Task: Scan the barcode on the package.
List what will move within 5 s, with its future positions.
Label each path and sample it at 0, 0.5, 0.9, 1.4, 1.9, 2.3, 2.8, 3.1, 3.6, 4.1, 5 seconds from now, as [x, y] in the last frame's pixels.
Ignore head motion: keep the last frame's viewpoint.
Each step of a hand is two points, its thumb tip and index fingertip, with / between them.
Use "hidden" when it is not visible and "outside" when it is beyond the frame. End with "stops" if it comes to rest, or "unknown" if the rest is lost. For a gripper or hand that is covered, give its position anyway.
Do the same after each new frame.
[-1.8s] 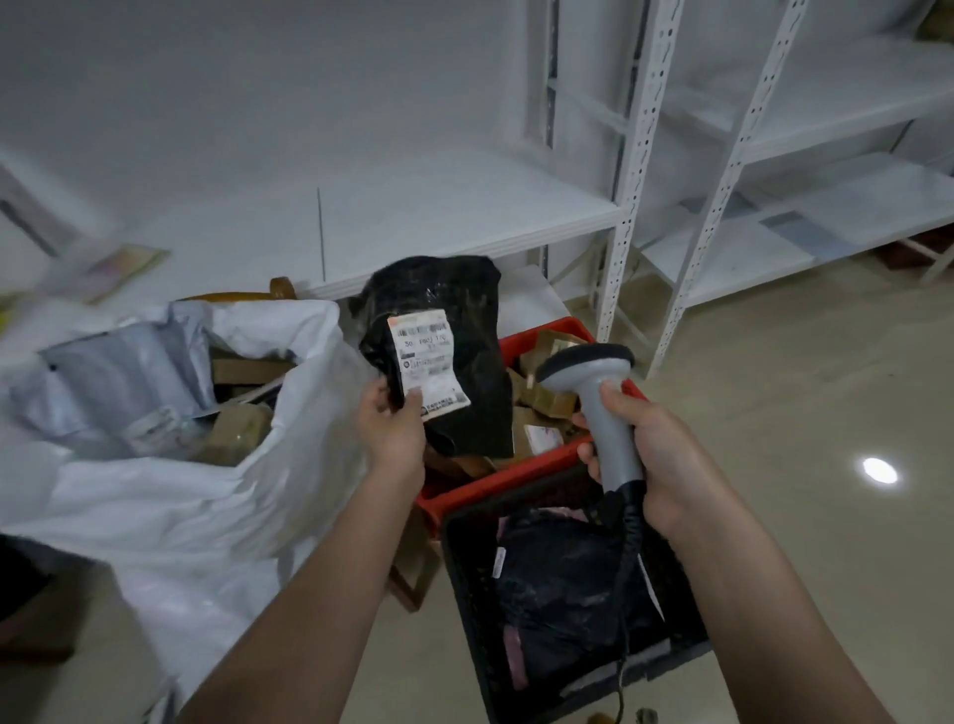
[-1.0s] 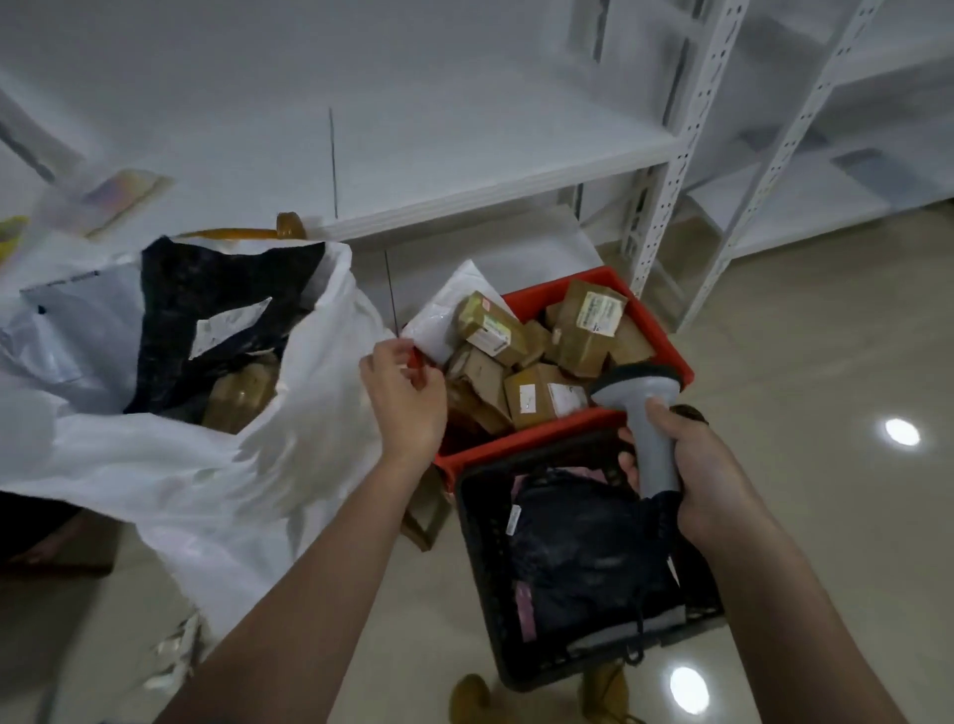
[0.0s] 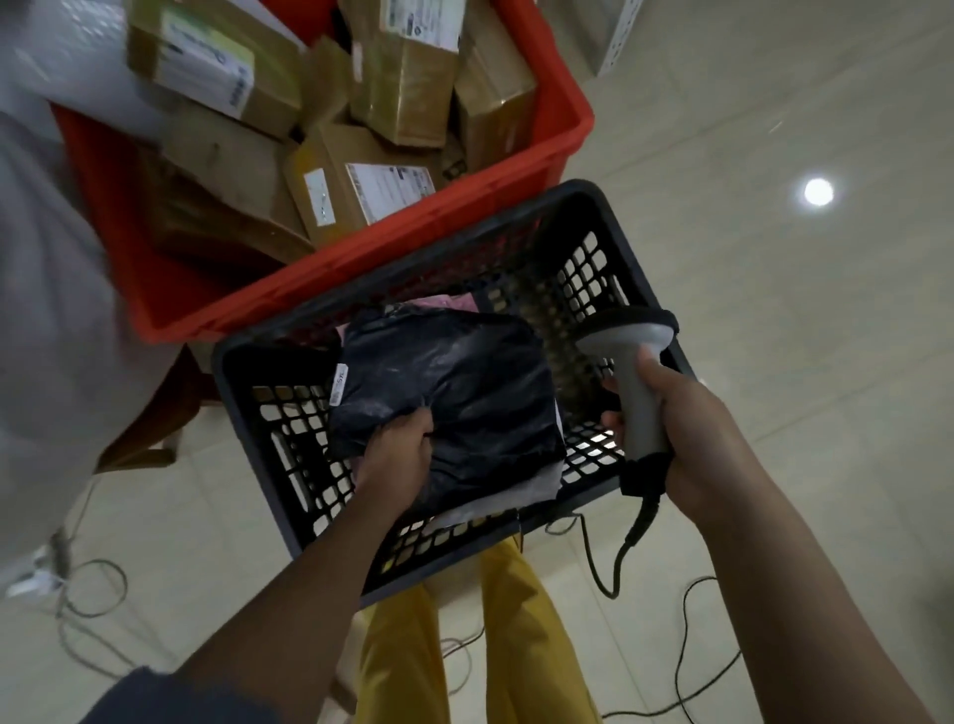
gray handheld barcode scanner: [635, 385] [783, 310] [850, 244] [551, 343] hidden hidden hidden hidden hidden hidden hidden
crinkled black taped mailer: [447, 403] [467, 280] outside outside [216, 370] [384, 485] outside outside outside outside hidden
left hand: [421, 433]/[426, 430] [351, 269]/[359, 275] outside unknown
right hand: [633, 348]/[608, 371] [696, 293]/[710, 294] [739, 176]/[717, 202] [357, 305]/[445, 274] unknown

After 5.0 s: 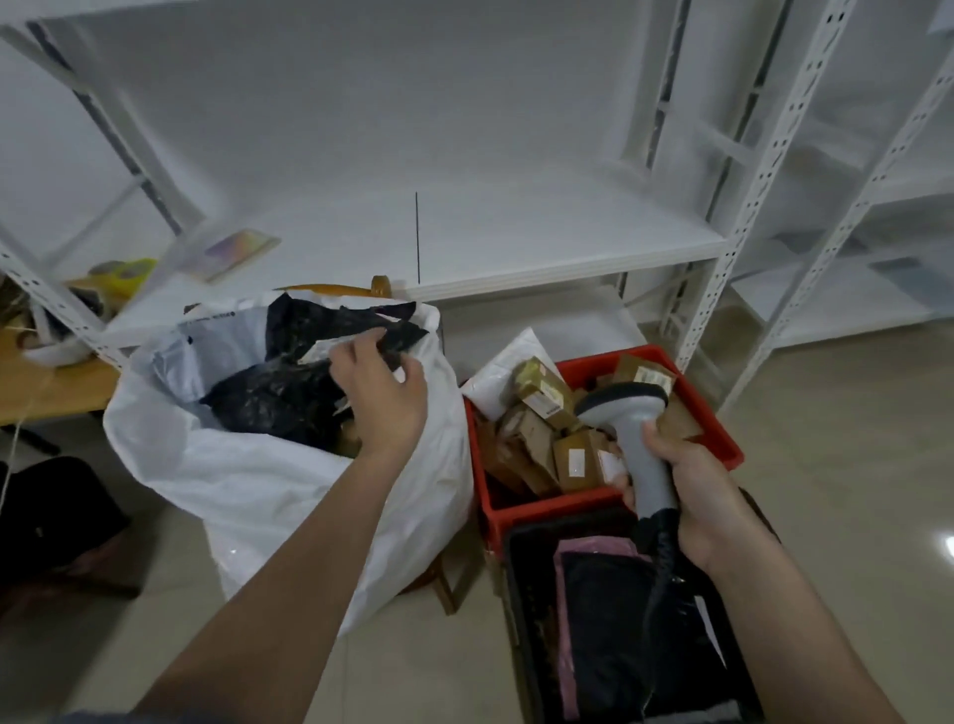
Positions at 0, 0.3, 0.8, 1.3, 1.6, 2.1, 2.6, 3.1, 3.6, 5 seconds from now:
gray handheld barcode scanner: [637, 445] [737, 512] [768, 618] [814, 600] [870, 562] [830, 511] [866, 489] [907, 448] [854, 450] [661, 412]
crinkled black taped mailer: [295, 391] [321, 405] stops
smooth black plastic mailer: [634, 634] [634, 634] [638, 631] [653, 609] [662, 530] [653, 511] [706, 491] [724, 561] [590, 427] [407, 335]
left hand: [404, 356]/[380, 333] [569, 476]/[569, 459] [615, 686]/[628, 635] [624, 597]/[627, 597] [657, 507]/[666, 513] [648, 442]/[653, 442] [672, 428]/[675, 393] [728, 546]/[728, 483] [618, 438]/[604, 420] [412, 365]/[396, 356]
right hand: [631, 421]/[611, 436] [735, 488]/[716, 500] [767, 604]/[751, 605] [811, 581]/[789, 585] [828, 547]/[830, 554] [772, 503]/[792, 499] [806, 501]/[834, 477] [847, 467]/[876, 433] [851, 421]/[811, 434] [655, 375]/[622, 392]

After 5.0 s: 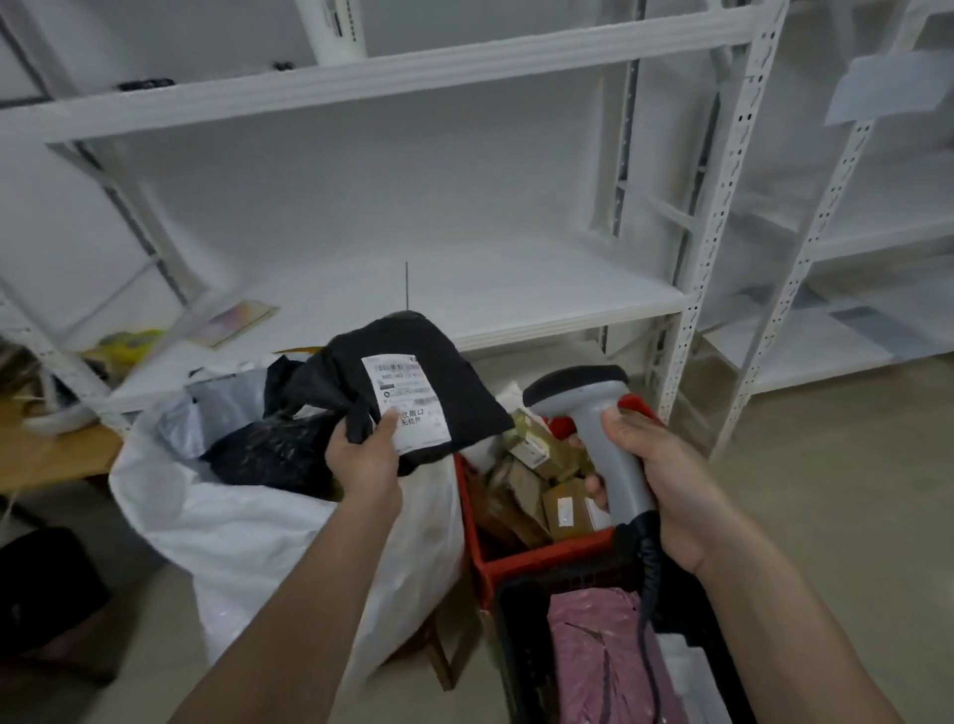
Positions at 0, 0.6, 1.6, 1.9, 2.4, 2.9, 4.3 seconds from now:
gray handheld barcode scanner: [602, 440] [649, 506] [758, 635] [769, 578] [826, 528] [832, 510] [787, 450]
smooth black plastic mailer: [395, 391] [287, 416] stops
pink plastic mailer: [608, 657] [608, 657] [628, 691] [630, 670] [659, 492] [653, 458] [557, 413]
left hand: [393, 412]/[379, 405] [478, 465]/[473, 435] [586, 701]/[587, 692] [578, 656]/[588, 645] [569, 472]/[590, 457] [608, 437]/[581, 405] [582, 456]/[574, 444]
right hand: [593, 408]/[570, 425] [642, 481]/[624, 501] [751, 609]/[738, 622] [759, 555]/[740, 568] [801, 482]/[787, 511] [765, 513]/[791, 502] [783, 420]/[739, 431]

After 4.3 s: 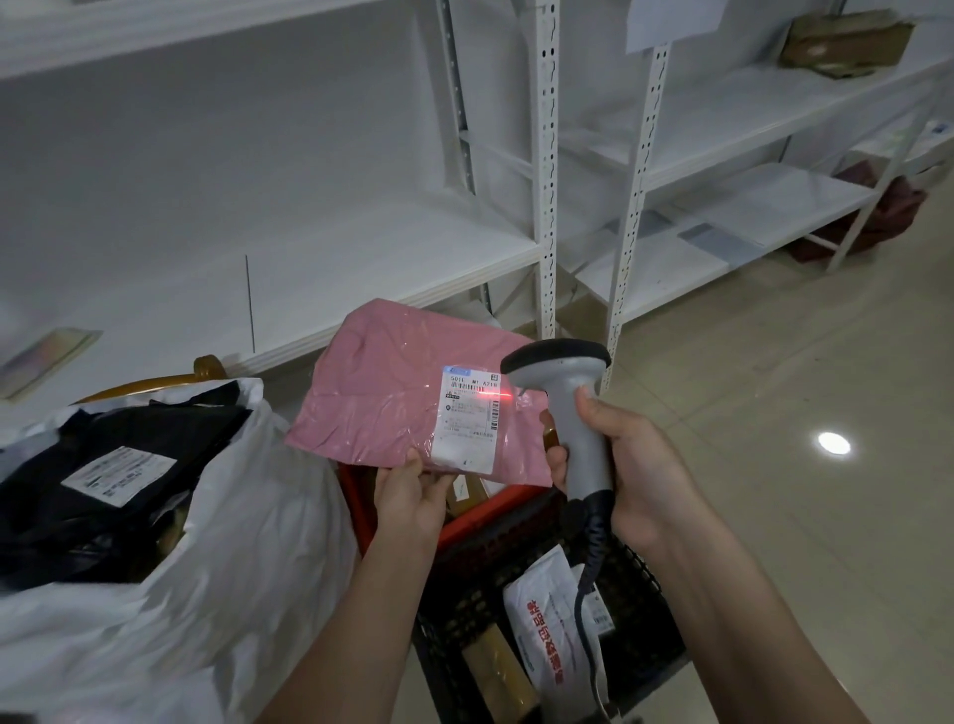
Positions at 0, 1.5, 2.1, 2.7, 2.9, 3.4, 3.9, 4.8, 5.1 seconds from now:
gray handheld barcode scanner: [575, 418] [336, 454] [521, 468] [608, 575] [603, 586] [593, 517] [558, 477] [516, 411] [468, 413]
pink plastic mailer: [425, 396] [93, 455] [127, 501] stops
brown cardboard box with label: [501, 675] [501, 675] [501, 675] [498, 661] [494, 670] [520, 537] [476, 465] [402, 446] [386, 448]
left hand: [428, 448]/[423, 435] [74, 481]/[96, 483] [373, 482]/[383, 477] [540, 648]/[528, 680] [525, 667]/[482, 684] [501, 545]/[510, 543] [476, 508]/[448, 483] [416, 495]/[401, 477] [396, 493]/[377, 477]
right hand: [564, 391]/[537, 406] [318, 434]/[308, 449] [507, 447]/[499, 465] [601, 561]/[591, 571] [597, 574]/[586, 584] [565, 515]/[570, 520] [531, 470]/[532, 470] [494, 381]/[483, 420] [445, 386]/[437, 414]

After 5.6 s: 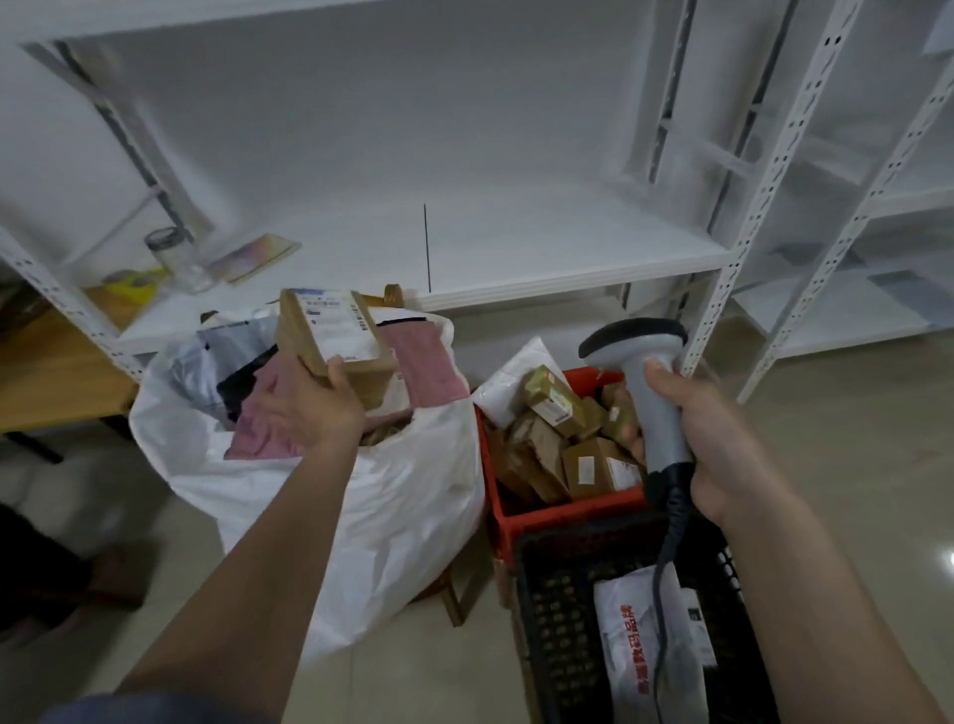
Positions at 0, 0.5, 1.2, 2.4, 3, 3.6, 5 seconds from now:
gray handheld barcode scanner: [650, 388] [692, 432] [811, 634] [780, 434] [820, 342] [772, 401] [761, 363]
brown cardboard box with label: [335, 346] [317, 367] stops
white envelope with red lettering: [650, 645] [650, 645] [653, 632] [668, 440] [665, 443] [685, 466] [555, 369]
left hand: [329, 356]/[291, 349] [479, 384]/[478, 358] [703, 686]/[651, 645] [606, 442]/[592, 419] [607, 423]/[619, 412] [614, 389]/[634, 392] [552, 425]/[540, 413]
right hand: [639, 356]/[619, 382] [681, 403]/[664, 422] [796, 616]/[785, 623] [741, 449]/[767, 429] [758, 377]/[785, 348] [753, 424]/[730, 403] [751, 325]/[714, 355]

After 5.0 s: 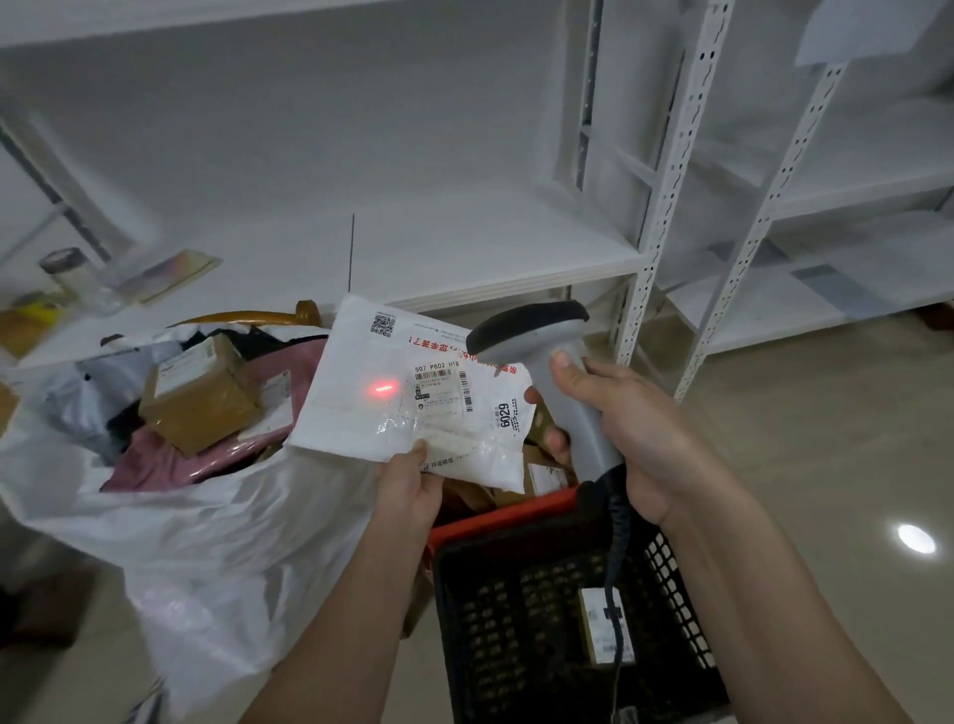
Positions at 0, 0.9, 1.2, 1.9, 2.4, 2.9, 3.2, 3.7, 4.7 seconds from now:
gray handheld barcode scanner: [559, 388] [326, 373] [318, 369] [613, 477] [671, 578] [679, 538] [679, 444] [598, 344] [460, 288]
white envelope with red lettering: [417, 391] [158, 384] [146, 380] hidden hidden hidden hidden [148, 379] [148, 379]
small cardboard box labeled 010: [605, 627] [605, 627] [605, 627] [605, 627] [607, 634] [623, 552] [608, 452] [490, 384] [301, 304]
left hand: [431, 444]/[425, 431] [173, 395]/[136, 414] [117, 365]/[119, 380] [524, 512]/[523, 495] [594, 612]/[632, 598] [639, 563]/[608, 543] [613, 462]/[591, 452] [496, 404]/[471, 401] [340, 340]/[293, 323]
right hand: [541, 353]/[524, 380] [303, 345]/[309, 373] [294, 342]/[303, 370] [604, 451]/[594, 471] [668, 562]/[651, 573] [675, 527]/[660, 527] [672, 429]/[656, 434] [597, 314]/[572, 340] [452, 251]/[437, 286]

